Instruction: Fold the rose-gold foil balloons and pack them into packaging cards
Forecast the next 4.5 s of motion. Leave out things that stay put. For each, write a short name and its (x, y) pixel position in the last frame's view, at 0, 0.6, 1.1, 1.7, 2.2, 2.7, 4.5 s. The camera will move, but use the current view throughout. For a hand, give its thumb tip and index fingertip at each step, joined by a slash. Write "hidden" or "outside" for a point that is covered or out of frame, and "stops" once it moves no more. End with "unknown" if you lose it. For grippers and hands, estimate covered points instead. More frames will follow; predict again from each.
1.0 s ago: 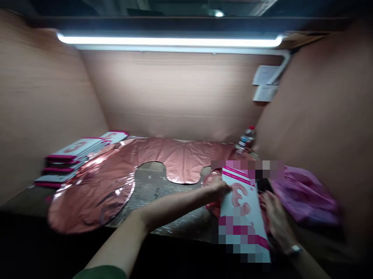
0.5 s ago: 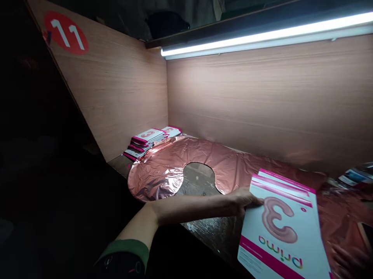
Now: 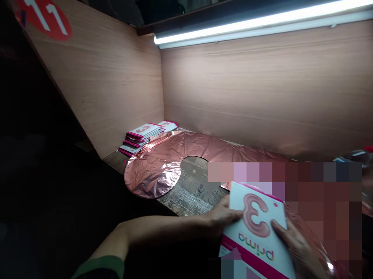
pink and white packaging cards: (256, 229) (202, 203) (207, 193) stops
black smartphone: outside outside outside outside (369, 226) (371, 225) outside
left hand: (252, 217)/(249, 204) (182, 193)/(179, 183) (221, 217)/(221, 194) outside/(358, 262) outside/(358, 264) (360, 274)/(358, 263) (314, 210)/(318, 215)
right hand: (268, 218)/(266, 209) (209, 190)/(207, 183) (242, 213)/(242, 196) (350, 236)/outside (340, 230)/outside (365, 216)/(362, 216) outside

